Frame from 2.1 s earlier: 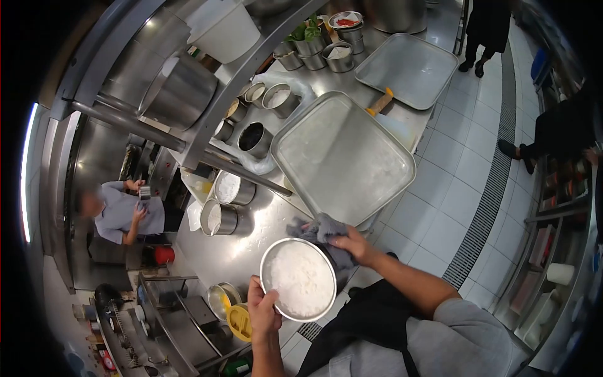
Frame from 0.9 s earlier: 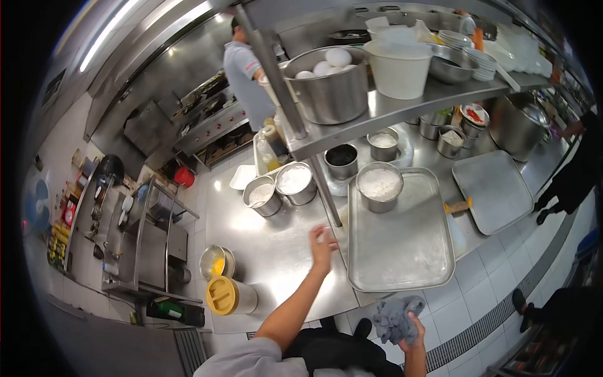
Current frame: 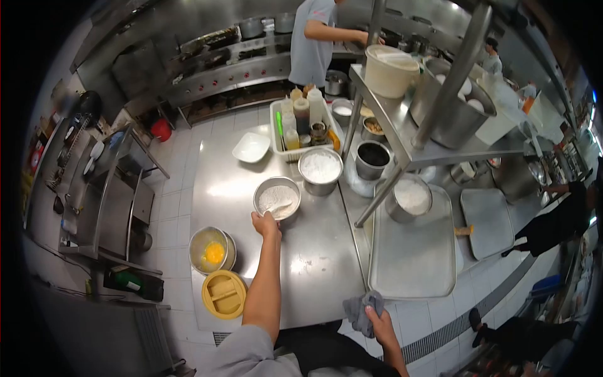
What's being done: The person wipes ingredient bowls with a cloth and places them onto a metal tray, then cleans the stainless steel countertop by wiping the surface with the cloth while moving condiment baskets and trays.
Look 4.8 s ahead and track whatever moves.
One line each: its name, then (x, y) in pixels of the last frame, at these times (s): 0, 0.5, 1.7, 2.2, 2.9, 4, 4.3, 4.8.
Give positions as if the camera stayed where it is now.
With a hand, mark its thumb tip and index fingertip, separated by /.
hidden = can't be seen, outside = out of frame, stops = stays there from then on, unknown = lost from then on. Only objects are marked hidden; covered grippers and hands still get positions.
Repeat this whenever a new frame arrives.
steel canister of flour with a white spoon: (277, 200) (312, 278) (314, 291) (311, 295) (308, 299) (367, 302) (400, 329) (441, 226)
gray cloth: (363, 311) (332, 254) (339, 285) (336, 303) (328, 280) (408, 313) (413, 292) (453, 332)
left hand: (269, 212)/(263, 214) (290, 278)/(285, 281) (302, 276)/(289, 279) (303, 276)/(290, 277) (305, 280)/(292, 275) (345, 298)/(340, 292) (408, 315)/(402, 312) (438, 225)/(432, 227)
right hand: (368, 308)/(362, 308) (332, 258)/(340, 246) (337, 294)/(350, 283) (329, 306)/(347, 294) (331, 293)/(340, 279) (393, 332)/(415, 307) (417, 307)/(402, 299) (463, 334)/(455, 322)

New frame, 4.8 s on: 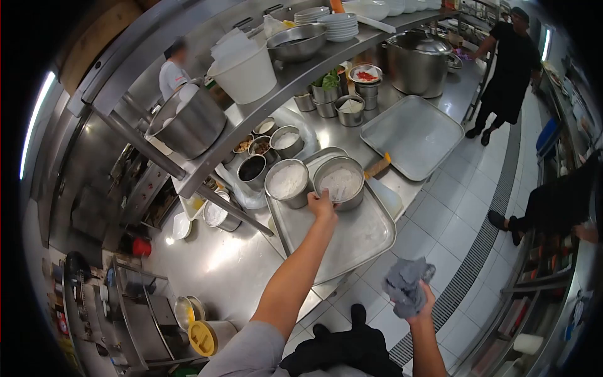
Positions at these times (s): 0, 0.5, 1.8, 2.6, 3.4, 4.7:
steel canister of flour with a white spoon: (339, 183) (334, 165) stops
steel canister of bright white starch: (220, 213) (220, 213) (224, 248) (246, 294) (264, 297) (266, 305)
gray cloth: (407, 285) (360, 295) (289, 309) (258, 261) (292, 301) (288, 315)
left hand: (327, 187)/(321, 193) (275, 202)/(283, 205) (221, 262)/(220, 267) (240, 307)/(237, 311) (248, 316)/(249, 320) (247, 289)/(244, 293)
right hand: (423, 282)/(407, 272) (367, 293)/(359, 285) (288, 307)/(290, 301) (248, 264)/(262, 260) (285, 298)/(295, 286) (277, 308)/(291, 302)

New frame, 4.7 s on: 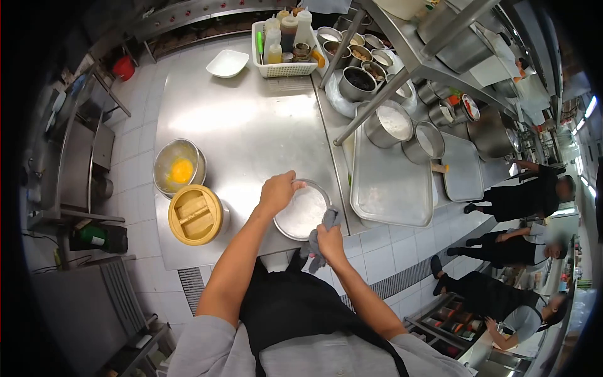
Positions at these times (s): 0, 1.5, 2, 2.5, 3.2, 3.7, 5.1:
steel canister of bright white starch: (302, 211) (301, 217) (300, 212) (311, 197) (316, 196) (320, 180) (381, 215)
gray cloth: (323, 234) (329, 206) (325, 199) (322, 229) (331, 223) (308, 249) (398, 241)
left hand: (305, 184)/(290, 184) (313, 192)/(294, 191) (311, 189)/(292, 187) (285, 191)/(286, 207) (298, 210)/(299, 214) (301, 246)/(307, 231) (356, 222)/(359, 209)
right hand: (321, 221)/(330, 222) (325, 216)/(335, 209) (324, 205)/(330, 199) (326, 214)/(321, 219) (333, 240)/(341, 215) (317, 258)/(314, 238) (413, 247)/(430, 237)

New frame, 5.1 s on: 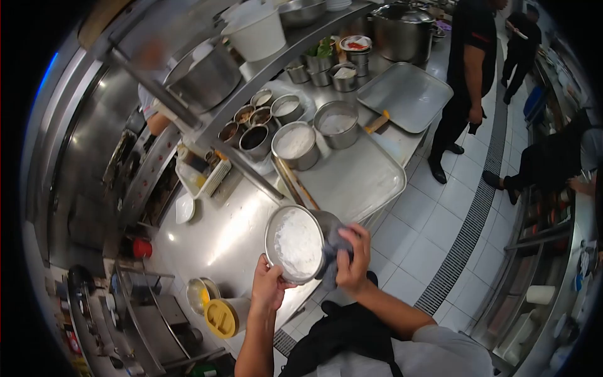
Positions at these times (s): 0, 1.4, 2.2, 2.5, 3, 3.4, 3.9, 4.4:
steel canister of bright white starch: (301, 244) (358, 226) (334, 188) stops
gray cloth: (335, 251) (380, 204) (391, 243) (322, 261) (290, 271) stops
stacked steel bowls with egg yolk: (202, 294) (202, 294) (202, 294) (202, 294) (202, 294) (200, 283) (246, 236) (400, 158)
left hand: (281, 267)/(280, 255) (330, 233)/(326, 224) (318, 210)/(315, 211) (290, 290)/(288, 286) (204, 335)/(207, 334) (191, 300)/(194, 299) (200, 299)/(199, 288) (277, 253)/(277, 241)
right hand: (341, 250)/(345, 231) (364, 190)/(355, 195) (383, 231)/(364, 240) (309, 263)/(304, 252) (221, 285)/(224, 280) (208, 279)/(210, 271) (261, 244)/(263, 238) (419, 170)/(416, 169)

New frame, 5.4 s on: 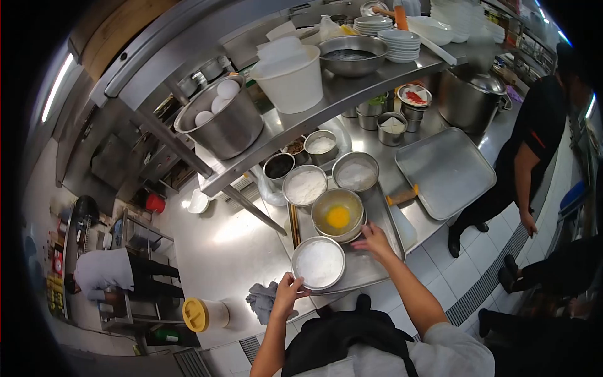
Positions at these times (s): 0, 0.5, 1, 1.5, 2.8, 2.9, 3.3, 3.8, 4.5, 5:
steel canister of flour with a white spoon: (356, 173) (356, 173) (356, 177) (353, 150) hidden hidden hidden hidden hidden hidden
steel canister of bright white starch: (318, 263) (322, 263) (327, 269) (340, 263) (284, 181) (285, 180) (278, 170) stops
stacked steel bowls with egg yolk: (338, 215) (341, 214) (343, 218) (348, 201) hidden hidden hidden hidden hidden hidden
large metal tray: (347, 234) (346, 235) (347, 235) (356, 222) (309, 170) (310, 169) (305, 163) (285, 175) stops
steel pot of eggs: (221, 117) (221, 117) (221, 117) (221, 117) (221, 117) (221, 117) (221, 117) (219, 119) (292, 173) (330, 158)
left hand: (300, 279)/(299, 279) (299, 265)/(298, 266) (306, 274)/(306, 270) (316, 271)/(315, 267) (283, 198)/(287, 195) (282, 196)/(286, 193) (277, 189)/(280, 184) (310, 237)/(312, 232) (297, 282)/(298, 277) (271, 315)/(268, 311)
right hand: (365, 226)/(363, 222) (396, 237)/(400, 241) (401, 239)/(403, 244) (413, 211)/(417, 218) (338, 141)/(343, 147) (342, 142)/(346, 145) (370, 168)/(357, 159) (217, 145)/(206, 118) (310, 213)/(308, 187) (334, 178)/(338, 163)

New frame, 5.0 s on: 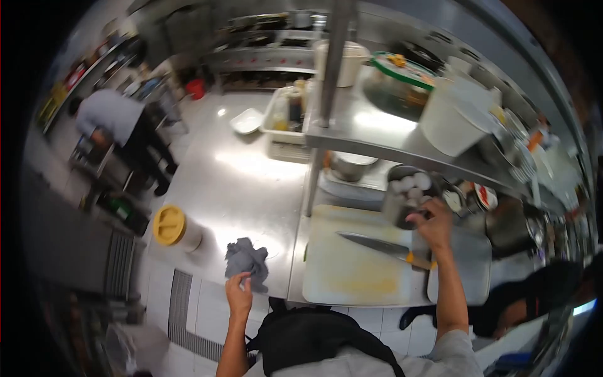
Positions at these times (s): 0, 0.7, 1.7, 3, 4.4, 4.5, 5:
gray cloth: (246, 262) (246, 262) (194, 166) (243, 245) (278, 253) stops
steel pot of eggs: (411, 196) (403, 163) stops
plastic jug with yellow lid: (175, 228) (175, 228) (145, 225) (175, 182) (197, 202) stops
left hand: (248, 281)/(247, 276) (172, 278)/(169, 277) (135, 229)/(130, 223) (157, 180)/(162, 178) (265, 124)/(259, 123) (264, 123)/(259, 123) (254, 128)/(251, 132)
right hand: (409, 219)/(423, 210) (317, 236)/(315, 226) (184, 175)/(184, 166) (228, 244)/(234, 230) (263, 252)/(274, 241) stops

